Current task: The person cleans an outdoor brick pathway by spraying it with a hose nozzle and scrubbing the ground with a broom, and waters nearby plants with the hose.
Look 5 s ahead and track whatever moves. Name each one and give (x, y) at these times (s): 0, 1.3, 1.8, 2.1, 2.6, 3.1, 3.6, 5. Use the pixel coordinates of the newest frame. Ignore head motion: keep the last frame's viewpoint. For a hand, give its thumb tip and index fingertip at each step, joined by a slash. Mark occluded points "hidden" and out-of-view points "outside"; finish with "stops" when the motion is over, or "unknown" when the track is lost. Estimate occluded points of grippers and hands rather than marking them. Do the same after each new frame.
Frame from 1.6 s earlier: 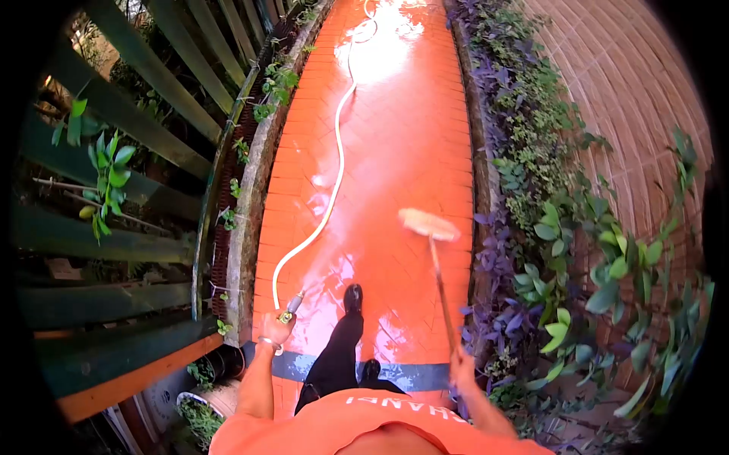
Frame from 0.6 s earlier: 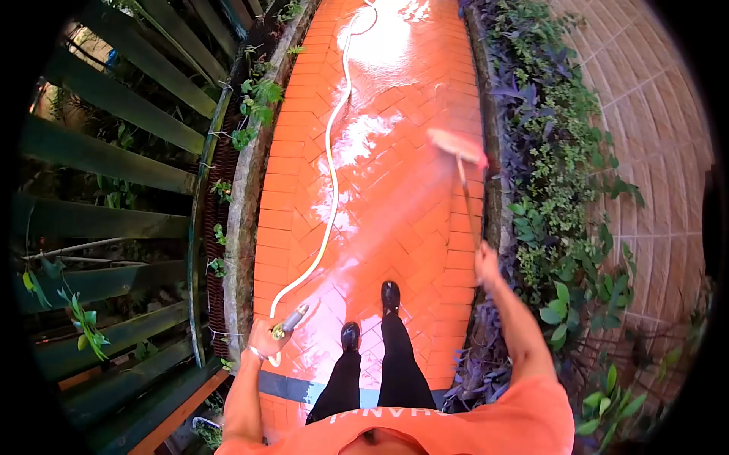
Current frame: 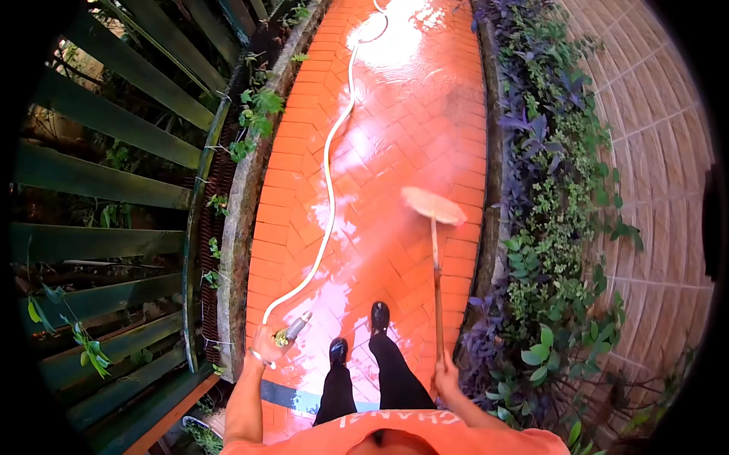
long-handled scrub broom: (435, 250) (463, 249) (477, 207) (447, 296) (452, 235) (364, 213) (342, 306) (332, 322)
white garden hose with spray nozzle: (294, 329) (302, 331) (281, 315) (308, 333) (274, 326) (256, 330) (246, 340) (226, 340)
left hand: (289, 340)/(287, 337) (297, 340)/(293, 340) (286, 326)/(281, 330) (303, 341)/(299, 341) (273, 335)/(269, 337) (257, 341)/(255, 345) (249, 352)/(248, 355) (230, 350)/(231, 353)
right hand: (440, 360)/(442, 348) (466, 376)/(465, 365) (493, 274)/(484, 284) (453, 407)/(458, 394) (462, 319)/(459, 315) (408, 300)/(406, 298) (404, 405)/(404, 387) (398, 421)/(398, 405)

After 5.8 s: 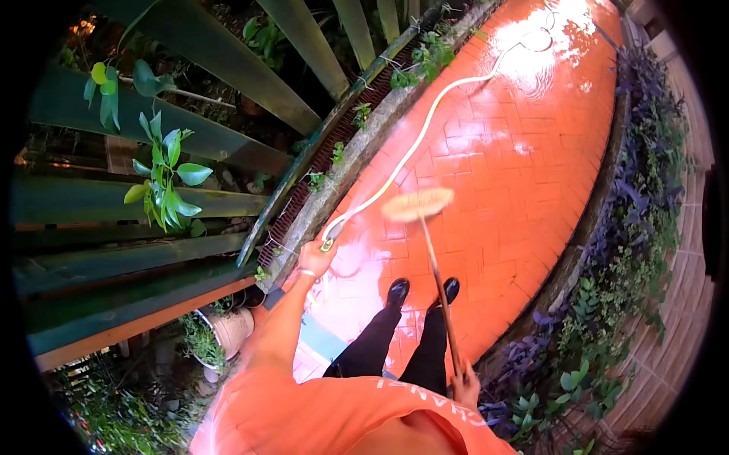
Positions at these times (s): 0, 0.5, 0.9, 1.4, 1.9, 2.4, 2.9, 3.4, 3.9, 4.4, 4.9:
long-handled scrub broom: (432, 253) (487, 224) (525, 112) (521, 105) (514, 103) (544, 85) (597, 165) (590, 191) (623, 120) (606, 161) (613, 162)
white garden hose with spray nozzle: (330, 238) (349, 212) (411, 150) (422, 114) (417, 89) (423, 86) (472, 108) (494, 121) (502, 128) (508, 140) (498, 129)
left hand: (334, 249)/(328, 250) (352, 223)/(344, 225) (411, 160)/(403, 163) (425, 118)/(418, 123) (422, 93)/(414, 99) (426, 90)/(418, 95) (472, 113)/(464, 113) (495, 125)/(489, 125) (507, 135)/(501, 135) (509, 146)/(505, 145) (500, 136)/(496, 136)
right hand: (455, 375)/(464, 359) (480, 335)/(488, 320) (529, 182)/(530, 177) (531, 177)/(532, 175) (539, 195)/(540, 188) (558, 164)/(557, 165) (598, 223)/(595, 229) (601, 271)/(597, 272) (628, 163)/(626, 167) (614, 219)/(612, 222) (619, 248)/(612, 249)

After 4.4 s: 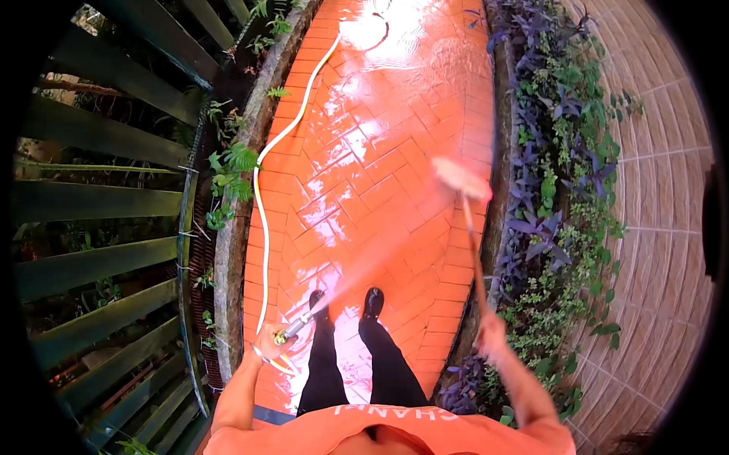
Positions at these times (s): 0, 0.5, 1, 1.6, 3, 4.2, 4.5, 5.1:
long-handled scrub broom: (470, 225) (482, 222) (487, 187) (453, 295) (465, 243) (373, 178) (340, 239) (308, 189)
white garden hose with spray nozzle: (293, 329) (280, 320) (286, 317) (286, 319) (279, 318) (228, 318) (228, 303) (215, 284)
left hand: (294, 341)/(290, 338) (282, 331)/(279, 332) (288, 329)/(281, 330) (283, 333)/(276, 332) (284, 331)/(276, 335) (235, 324)/(234, 335) (234, 310)/(232, 321) (221, 289)/(220, 299)
right hand: (488, 312)/(484, 320) (491, 358)/(483, 356) (502, 265)/(492, 275) (445, 401)/(443, 394) (474, 374)/(475, 363) (414, 290)/(415, 273) (406, 372)/(406, 351) (360, 325)/(363, 302)

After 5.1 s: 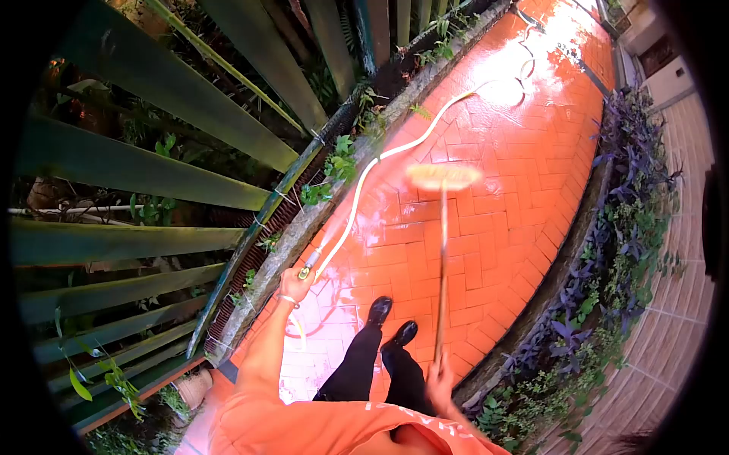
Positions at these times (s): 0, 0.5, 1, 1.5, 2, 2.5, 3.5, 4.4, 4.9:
long-handled scrub broom: (444, 230) (449, 165) (416, 199) (399, 274) (436, 198) (425, 265) (454, 264) (324, 370) (370, 295)
white garden hose with spray nozzle: (309, 265) (312, 259) (320, 255) (288, 275) (298, 275) (292, 290) (313, 402) (294, 371) (297, 360)
left hand: (314, 274)/(306, 281) (320, 265)/(310, 274) (324, 263)/(315, 272) (293, 285)/(289, 293) (300, 284)/(293, 292) (297, 299)/(292, 307) (325, 408)/(328, 416) (301, 380)/(301, 385) (303, 368)/(303, 371)
right hand: (434, 358)/(443, 341) (434, 246)/(437, 237) (410, 300)/(416, 289) (438, 404)/(438, 387) (422, 310)/(432, 292) (452, 408)/(458, 388) (545, 319)/(538, 300) (399, 390)/(383, 379) (455, 330)/(445, 309)

